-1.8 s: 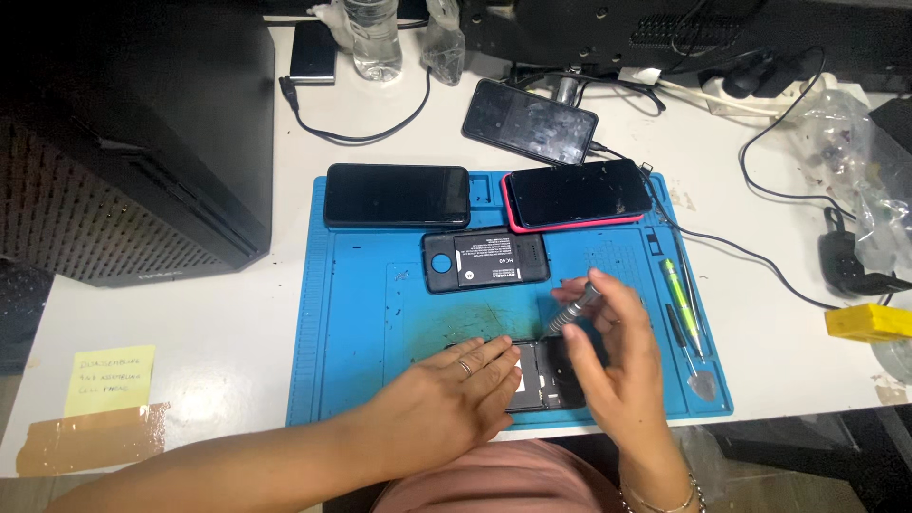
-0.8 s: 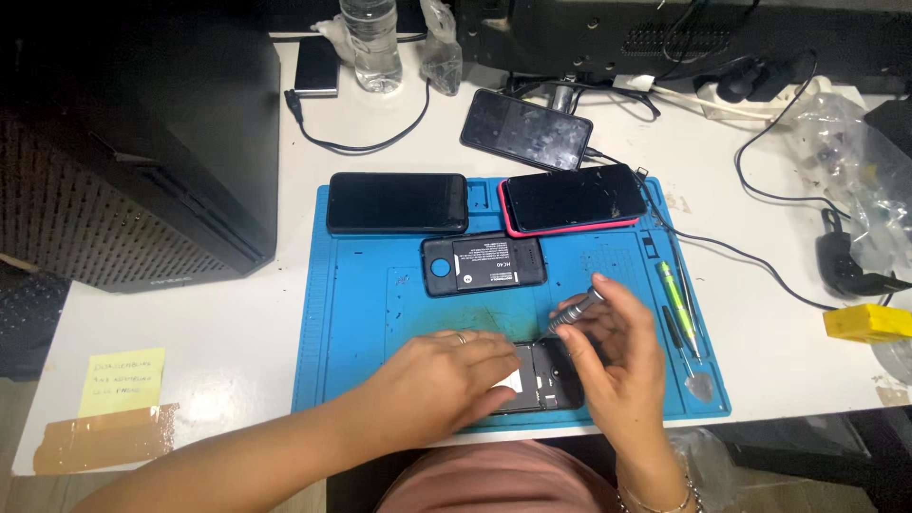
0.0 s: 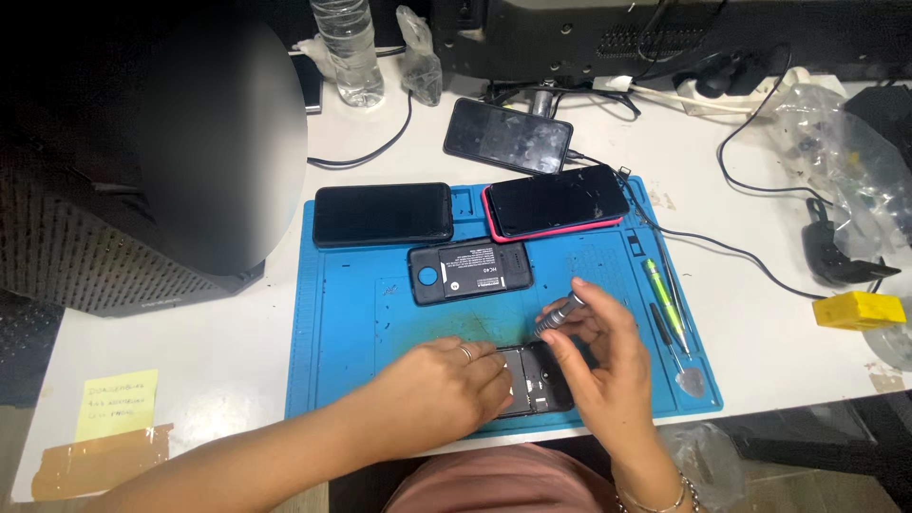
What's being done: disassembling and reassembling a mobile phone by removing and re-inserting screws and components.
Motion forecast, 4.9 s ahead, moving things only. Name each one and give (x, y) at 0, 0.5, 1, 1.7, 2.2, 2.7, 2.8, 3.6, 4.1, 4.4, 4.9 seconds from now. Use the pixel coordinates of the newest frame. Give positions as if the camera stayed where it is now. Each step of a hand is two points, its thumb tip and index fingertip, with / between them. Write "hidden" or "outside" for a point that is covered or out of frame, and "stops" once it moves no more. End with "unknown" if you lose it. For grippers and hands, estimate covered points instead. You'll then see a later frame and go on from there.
gray metal precision screwdriver: (559, 313) (558, 326) (557, 329) (589, 321) (598, 316) (588, 318) (587, 318) (571, 321) stops
left hand: (515, 400)/(491, 390) (510, 381)/(493, 369) (500, 334)/(491, 346) (511, 424)/(494, 359) (497, 426)/(513, 376) stops
right hand: (549, 337)/(576, 285) (552, 345)/(587, 296) (550, 350)/(592, 306) (577, 339)/(621, 291) (587, 331)/(634, 285) (579, 335)/(616, 286) (579, 336)/(614, 286) (574, 336)/(579, 293) (574, 334)/(584, 286) (564, 337)/(592, 286) (566, 335)/(590, 283)

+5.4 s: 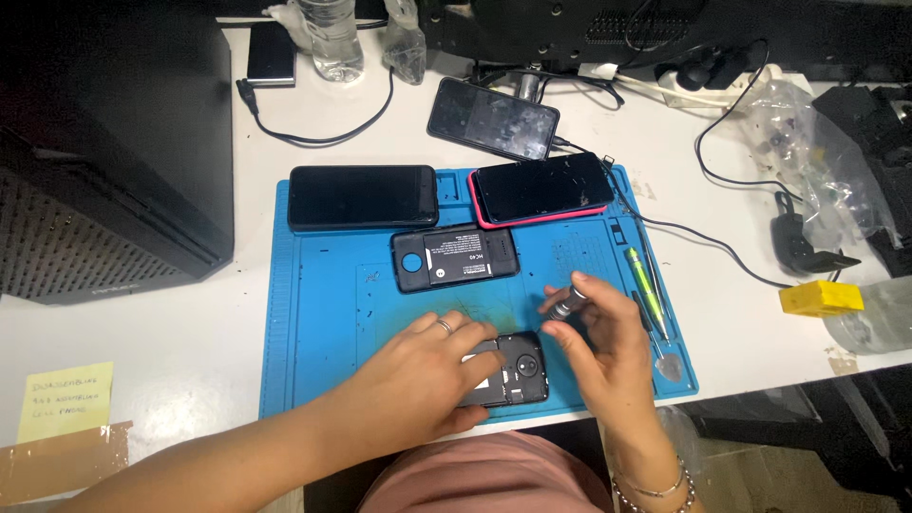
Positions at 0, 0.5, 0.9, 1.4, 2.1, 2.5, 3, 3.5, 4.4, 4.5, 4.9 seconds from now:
gray metal precision screwdriver: (563, 308) (562, 306) (561, 305) (563, 303) (564, 306) (564, 306) (581, 302) (519, 293) (577, 291) (585, 297) (533, 287)
left hand: (483, 415)/(498, 360) (481, 414)/(496, 361) (480, 414)/(494, 362) (480, 416)/(495, 361) (480, 416)/(494, 364) (479, 416)/(495, 362) (481, 417)/(494, 363) (449, 318)/(452, 317) (443, 318)/(454, 313) (444, 314)/(455, 305) (457, 319)/(462, 313)
right hand: (548, 329)/(576, 280) (561, 322)/(578, 272) (579, 317)/(579, 271) (570, 318)/(583, 266) (585, 319)/(581, 272) (573, 317)/(583, 270) (575, 317)/(615, 269) (511, 311)/(553, 267) (574, 305)/(621, 262) (583, 310)/(631, 268) (527, 303)/(567, 260)

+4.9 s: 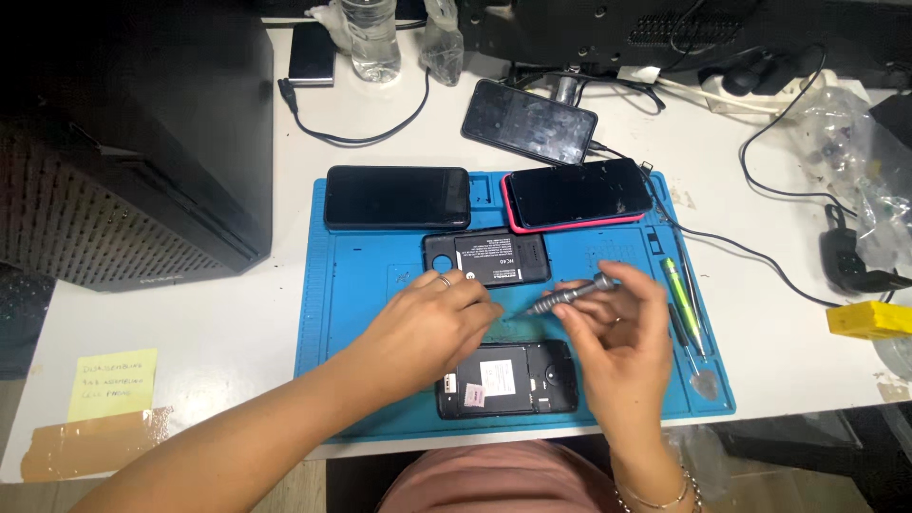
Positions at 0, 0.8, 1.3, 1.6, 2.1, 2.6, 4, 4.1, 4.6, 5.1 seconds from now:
gray metal precision screwdriver: (567, 295) (558, 293) (573, 291) (585, 290) (598, 338) (577, 381) (569, 386) stops
left hand: (487, 323)/(493, 318) (486, 337)/(500, 328) (484, 331)/(506, 320) (484, 324)/(506, 313) (517, 409)/(510, 370) (507, 425)/(520, 383) (503, 424)/(516, 377) stops
right hand: (560, 311)/(604, 269) (551, 308)/(590, 267) (570, 305)/(619, 266) (580, 301)/(629, 264) (598, 354)/(635, 308) (576, 398)/(603, 351) (584, 391)/(574, 367) (560, 414)/(576, 353) (558, 414)/(581, 352) (558, 401)/(580, 358)

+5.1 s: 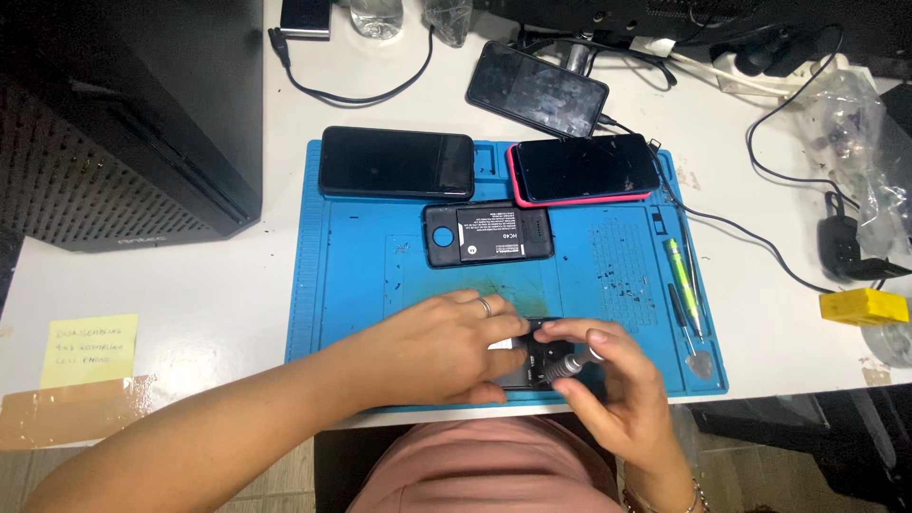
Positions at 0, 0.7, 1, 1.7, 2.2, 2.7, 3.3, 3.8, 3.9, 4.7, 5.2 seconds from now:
gray metal precision screwdriver: (570, 363) (571, 363) (570, 362) (572, 364) (578, 360) (577, 277) (569, 270) (636, 320) (629, 338) (624, 365) (615, 371)
left hand: (499, 403)/(510, 356) (497, 405)/(511, 357) (498, 404)/(509, 358) (498, 403)/(510, 358) (500, 404)/(511, 359) (505, 341)/(479, 322) (501, 333)/(510, 308) (507, 340)/(502, 304) (518, 388)/(516, 324) (514, 396)/(531, 333) (511, 398)/(528, 334)
right hand: (561, 380)/(588, 338) (561, 394)/(594, 331) (571, 379)/(592, 329) (568, 388)/(597, 333) (571, 380)/(612, 333) (561, 294)/(616, 244) (555, 284)/(608, 240) (626, 332)/(683, 293) (619, 352)/(672, 313) (616, 379)/(659, 344) (621, 390)/(647, 350)

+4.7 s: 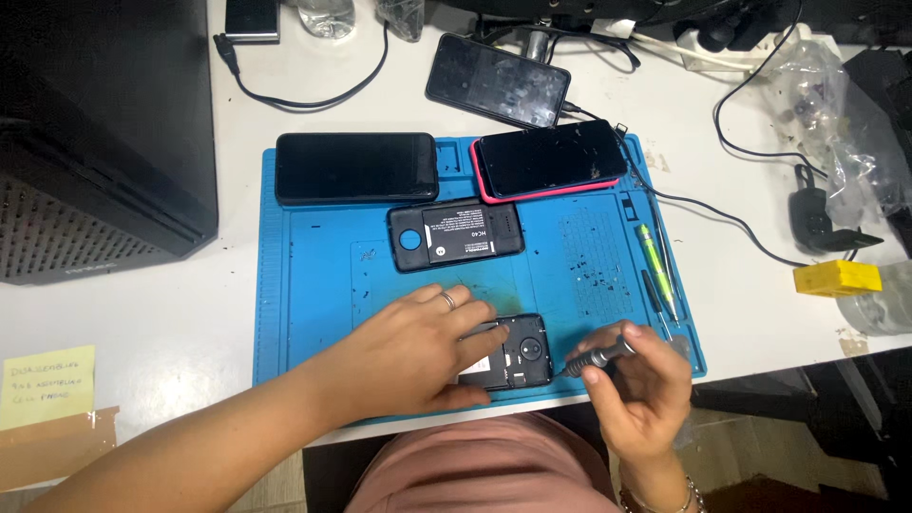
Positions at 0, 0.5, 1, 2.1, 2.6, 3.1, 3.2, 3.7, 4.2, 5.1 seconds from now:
gray metal precision screwdriver: (596, 358) (586, 365) (583, 365) (589, 363) (590, 362) (592, 364) (592, 367) (608, 343) (550, 270) (604, 293)
left hand: (489, 397)/(503, 331) (487, 398)/(500, 332) (487, 396)/(500, 331) (488, 397)/(500, 330) (486, 397)/(500, 330) (488, 399)/(501, 330) (487, 398)/(501, 331) (486, 400)/(500, 333) (476, 328)/(463, 316) (462, 297)/(474, 286)
right hand: (589, 371)/(628, 334) (594, 383)/(616, 342) (592, 384)/(604, 342) (592, 388)/(620, 336) (589, 397)/(621, 333) (593, 393)/(625, 339) (613, 362)/(622, 344) (595, 360)/(653, 319) (534, 283)/(582, 236) (593, 306)/(649, 262)

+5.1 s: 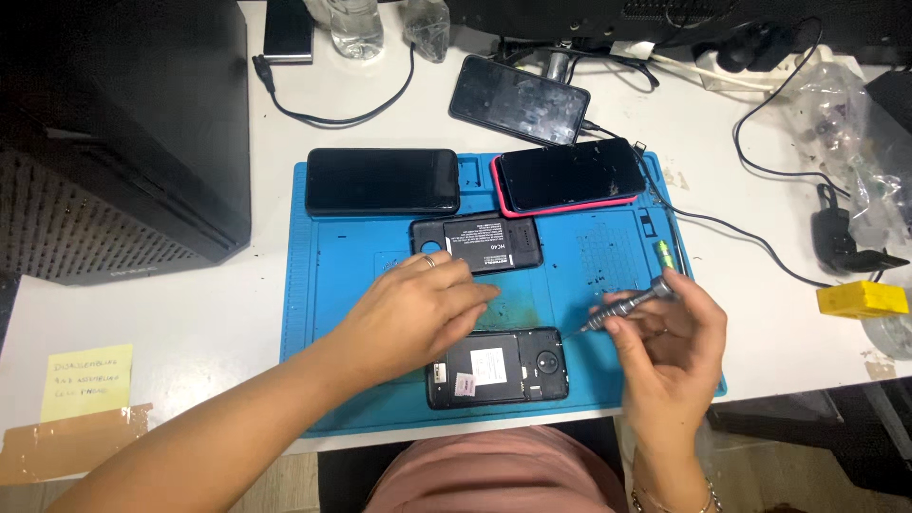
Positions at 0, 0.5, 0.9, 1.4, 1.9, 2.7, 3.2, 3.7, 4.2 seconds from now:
gray metal precision screwdriver: (623, 306) (613, 344) (610, 344) (602, 350) (598, 346) (598, 354) (599, 355) (608, 343) (604, 344)
left hand: (482, 306)/(494, 296) (505, 406)/(497, 356) (500, 406)/(493, 355) (499, 416)/(490, 356) (497, 414)/(488, 356) stops
right hand: (611, 318)/(668, 277) (607, 358)/(653, 322) (607, 355)/(652, 320) (597, 369)/(632, 329) (621, 351)/(621, 317) (620, 358)/(625, 328) (630, 355)/(621, 334) (584, 374)/(644, 311) (610, 360)/(632, 314)

